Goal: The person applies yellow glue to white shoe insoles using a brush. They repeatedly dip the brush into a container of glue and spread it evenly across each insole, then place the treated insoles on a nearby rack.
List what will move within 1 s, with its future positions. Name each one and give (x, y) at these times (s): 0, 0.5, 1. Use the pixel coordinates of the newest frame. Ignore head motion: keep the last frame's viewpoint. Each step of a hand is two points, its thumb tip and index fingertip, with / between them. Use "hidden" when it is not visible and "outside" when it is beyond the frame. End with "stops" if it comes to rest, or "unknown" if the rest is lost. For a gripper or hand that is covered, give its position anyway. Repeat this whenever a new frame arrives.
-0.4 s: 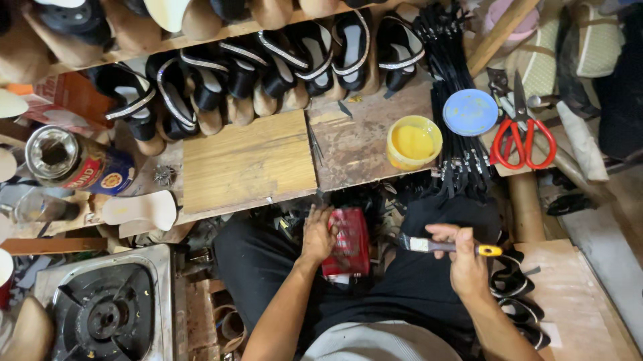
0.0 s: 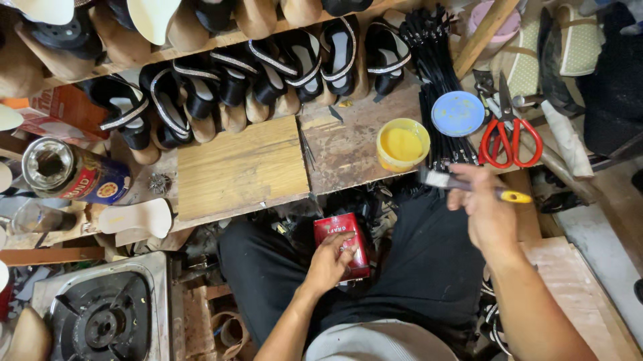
glue brush with yellow-tipped handle: (472, 187) (420, 192) (333, 232)
left hand: (355, 248)/(354, 234) (354, 252)/(357, 237) (332, 245)/(344, 233)
right hand: (492, 174)/(457, 173) (425, 199)/(420, 182) (344, 261)/(334, 234)

